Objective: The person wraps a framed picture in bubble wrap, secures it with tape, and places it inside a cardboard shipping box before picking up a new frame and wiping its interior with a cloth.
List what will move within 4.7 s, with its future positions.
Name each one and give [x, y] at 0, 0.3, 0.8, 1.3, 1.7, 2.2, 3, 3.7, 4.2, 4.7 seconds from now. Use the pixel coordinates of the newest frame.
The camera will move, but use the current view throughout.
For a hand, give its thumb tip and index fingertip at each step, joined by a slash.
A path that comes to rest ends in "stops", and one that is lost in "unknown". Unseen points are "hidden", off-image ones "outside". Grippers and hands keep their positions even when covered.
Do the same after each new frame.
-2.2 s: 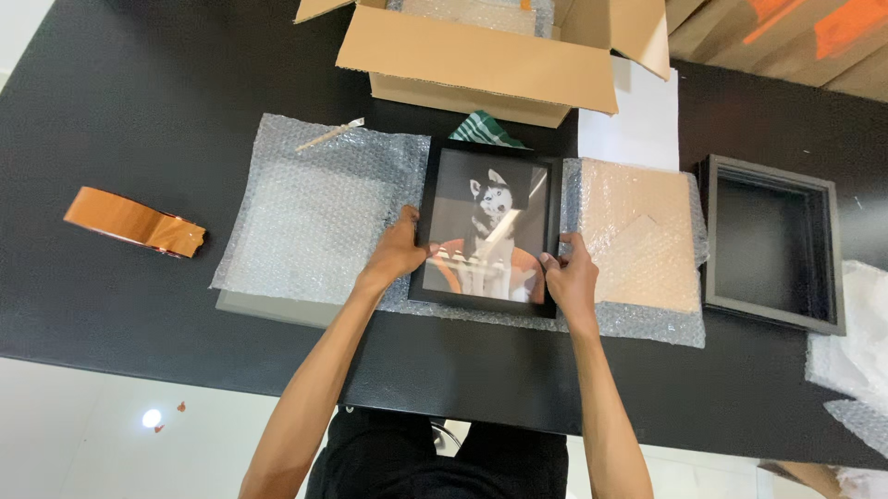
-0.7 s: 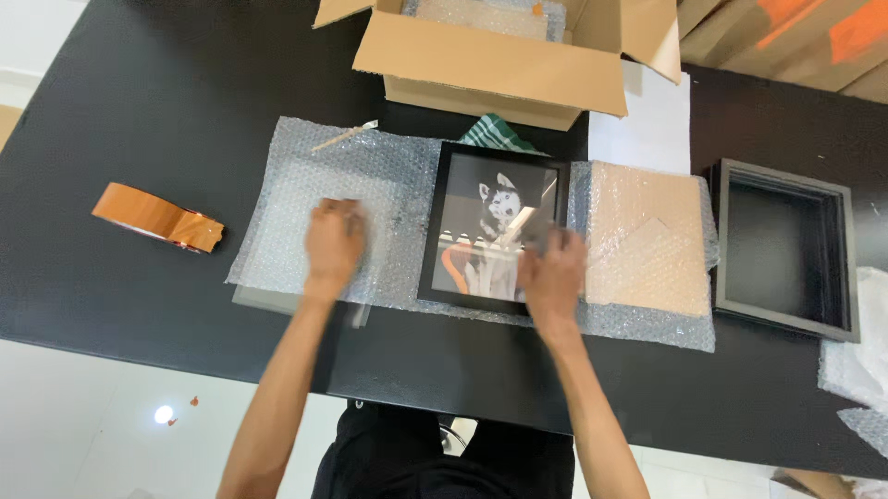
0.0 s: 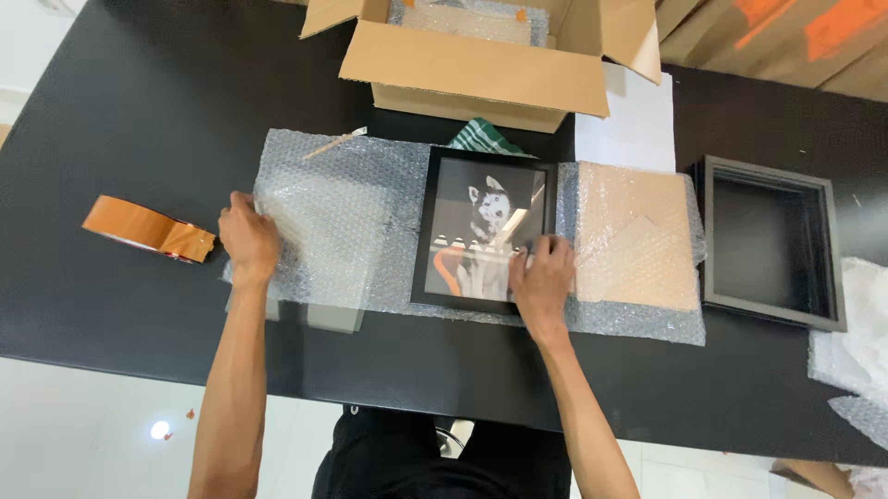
long bubble wrap sheet: [402, 231] [405, 239] [498, 232] [550, 243] [560, 241] [562, 245] [567, 252] [519, 233] [488, 227] [483, 233]
left hand: [265, 219]/[253, 207] [270, 214]/[268, 194] [466, 223]/[472, 200] [522, 279]/[536, 256] [550, 285]/[553, 253] [567, 285]/[577, 269] [668, 329]/[680, 318] [512, 209]/[506, 186] [417, 229]/[422, 231] [421, 217]/[414, 207]
right hand: [526, 251]/[532, 240] [406, 250]/[410, 243] [488, 189]/[486, 194] [595, 231]/[592, 230] [569, 237]/[567, 219] [602, 256]/[601, 243] [729, 313]/[737, 306] [578, 246]/[580, 229] [495, 247]/[503, 215] [487, 264]/[488, 235]

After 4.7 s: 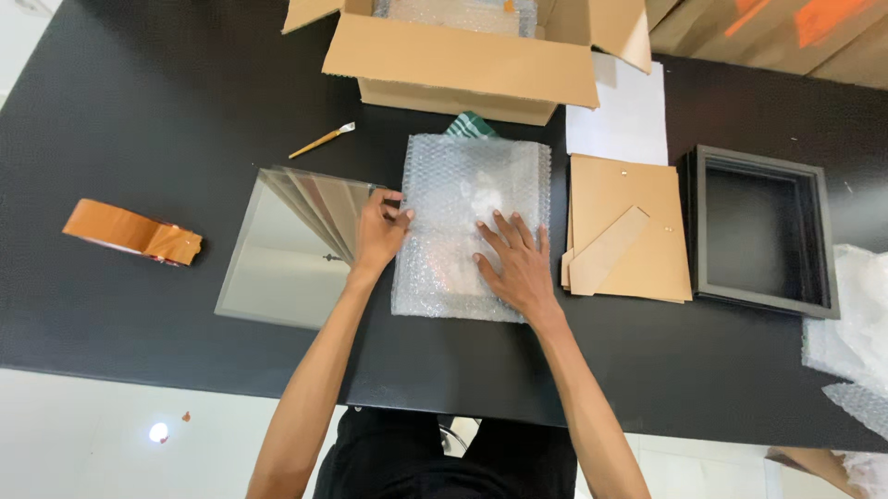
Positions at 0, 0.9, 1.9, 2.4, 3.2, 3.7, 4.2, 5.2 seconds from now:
black framed dog picture: [476, 229] [475, 235] [480, 256] stops
long bubble wrap sheet: [472, 227] [474, 230] [478, 253] stops
brown tape roll in red dispenser: [132, 231] [132, 231] [132, 231] [132, 231] [132, 231] [132, 231] [132, 231] [151, 228]
left hand: [408, 212]/[401, 202] [399, 228]/[403, 213] [418, 237]/[413, 244] [415, 232]/[405, 224] [404, 255]/[405, 223] [402, 261]/[404, 239] [281, 273]/[292, 258] [108, 233]/[119, 245]
right hand: [475, 259]/[476, 229] [460, 279]/[460, 254] [527, 260]/[558, 241] [529, 266]/[548, 239] [440, 284]/[448, 244] [436, 291]/[439, 261] [301, 279]/[299, 273] [144, 241]/[150, 233]

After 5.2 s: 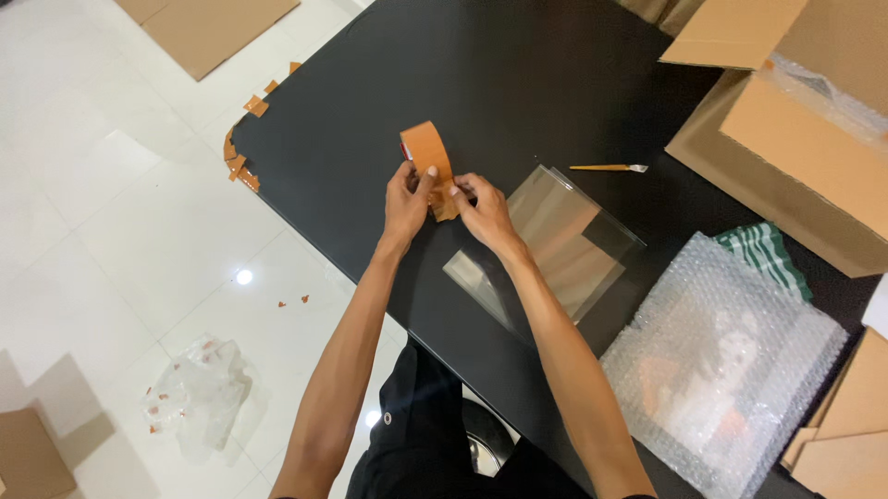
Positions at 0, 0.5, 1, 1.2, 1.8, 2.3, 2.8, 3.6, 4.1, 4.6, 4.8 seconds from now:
brown tape roll in red dispenser: [430, 166] [504, 183] [710, 265] [769, 293] [715, 282] [705, 294] [680, 285] [695, 309] [685, 297] [695, 301] [695, 303]
left hand: [433, 167]/[429, 179] [523, 195]/[514, 165] [784, 332]/[765, 264] [852, 361]/[830, 286] [775, 335]/[753, 261] [764, 351]/[746, 278] [670, 339]/[670, 317] [708, 320]/[705, 367] [716, 329]/[728, 308] [719, 322]/[732, 292] [729, 336]/[737, 304]
right hand: [454, 189]/[456, 182] [591, 242]/[581, 232] [785, 364]/[767, 368] [856, 400]/[835, 407] [796, 385]/[795, 399] [801, 397]/[801, 408] [795, 398]/[802, 401] [799, 419]/[796, 431] [820, 433]/[823, 440] [863, 470]/[855, 467] [856, 469]/[850, 473]

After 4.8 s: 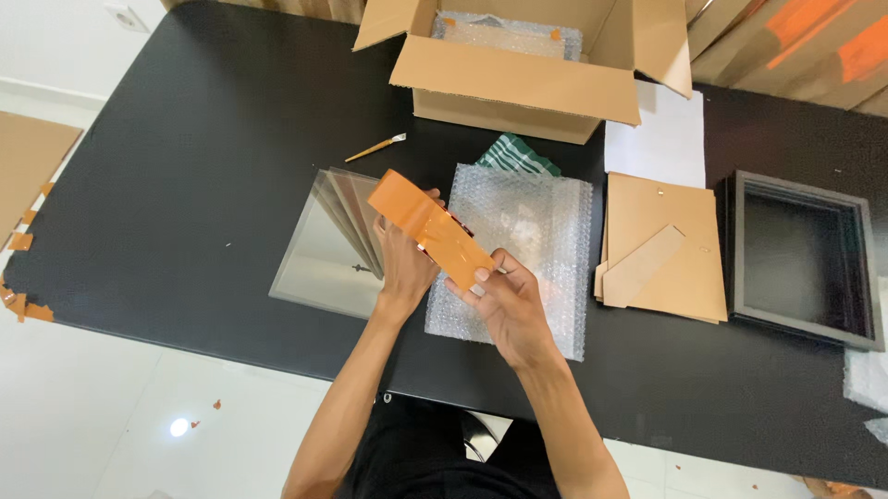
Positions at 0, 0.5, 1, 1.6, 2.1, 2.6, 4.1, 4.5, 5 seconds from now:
brown tape roll in red dispenser: [420, 216] [422, 215] [418, 218] [412, 221] [418, 219] [418, 231] [358, 237] [255, 204] [234, 215]
small piece of brown tape: hidden hidden hidden hidden hidden hidden [476, 274] [466, 274] [434, 273]
left hand: [456, 227]/[445, 202] [459, 239]/[455, 225] [446, 241]/[443, 222] [443, 245]/[437, 235] [436, 242]/[432, 229] [449, 247]/[442, 233] [403, 248]/[386, 219] [276, 234]/[262, 216] [269, 225]/[231, 214]
right hand: [474, 267]/[487, 272] [464, 269]/[473, 276] [468, 271]/[478, 281] [490, 263]/[469, 285] [519, 257]/[457, 262] [486, 263]/[456, 281] [480, 293]/[457, 282] [481, 277]/[453, 278] [445, 272]/[419, 281]

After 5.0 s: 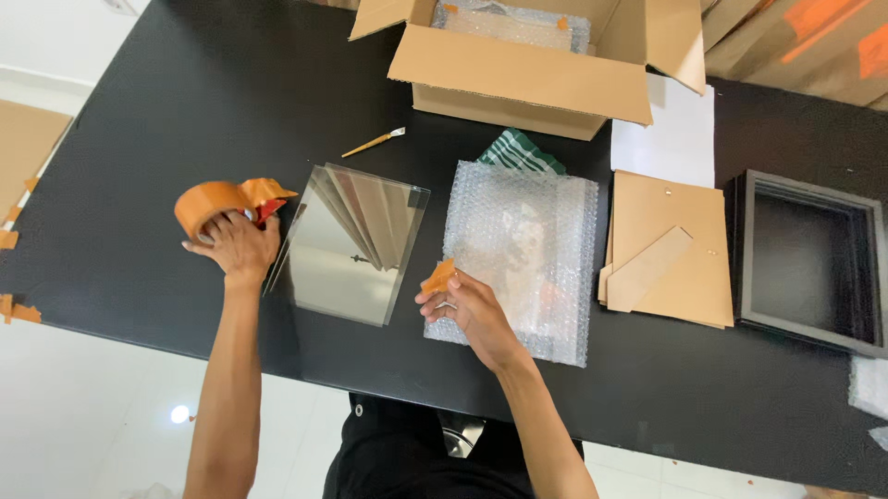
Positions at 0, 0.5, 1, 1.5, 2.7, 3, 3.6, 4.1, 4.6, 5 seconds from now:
brown tape roll in red dispenser: [230, 209] [240, 221] stops
small piece of brown tape: [440, 276] [450, 266] [465, 246] [487, 242] [452, 232] [473, 210] [497, 212] [448, 228] [443, 234] [442, 235]
left hand: [266, 220]/[226, 209] [267, 244]/[252, 216] [454, 262]/[447, 251] [469, 256]/[469, 255] [438, 237]/[435, 239] [441, 224]/[428, 209] [446, 233]/[445, 232] [439, 238]/[436, 232] [429, 243]/[435, 226] [434, 236]/[437, 234]
right hand: [451, 275]/[423, 283] [459, 276]/[435, 274] [473, 265]/[450, 253] [486, 256]/[469, 240] [464, 227]/[464, 229] [488, 206]/[489, 210] [512, 207]/[515, 210] [456, 228]/[459, 226] [457, 231]/[458, 231] [454, 231]/[454, 231]

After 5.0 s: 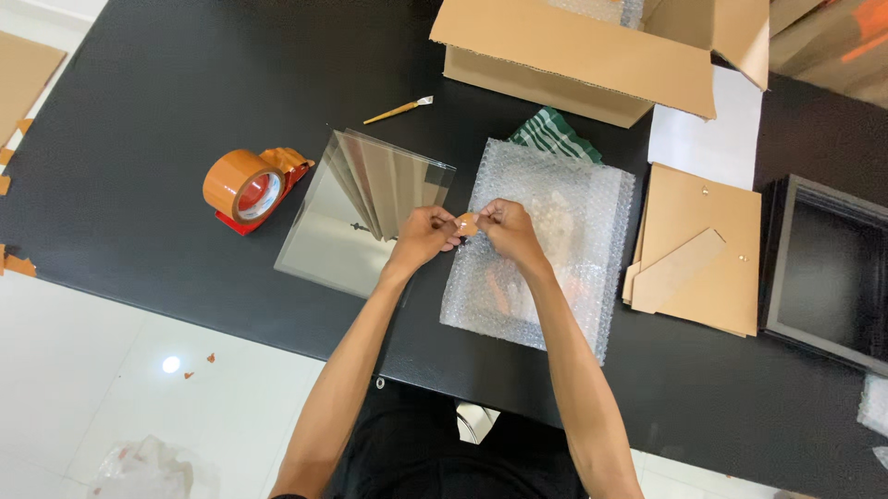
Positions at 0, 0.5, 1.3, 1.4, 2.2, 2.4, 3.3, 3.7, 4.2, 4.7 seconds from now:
small piece of brown tape: [466, 223] [467, 226] [473, 222] [470, 219] hidden hidden hidden [484, 218] stops
left hand: [458, 224]/[461, 222] [462, 228]/[457, 230] [477, 223]/[459, 230] [478, 225]/[455, 226] [479, 224]/[479, 221] [481, 215]/[482, 209] [495, 211]/[502, 220] [491, 215]/[488, 223] [500, 206]/[492, 223] [498, 217]/[490, 222]
right hand: [478, 220]/[477, 220] [471, 227]/[478, 227] [565, 247]/[571, 246] [602, 261]/[616, 258] [607, 268]/[630, 269] [619, 262]/[634, 271] [616, 260]/[623, 271] [612, 262]/[612, 274] [616, 260]/[612, 276] [616, 254]/[632, 256]

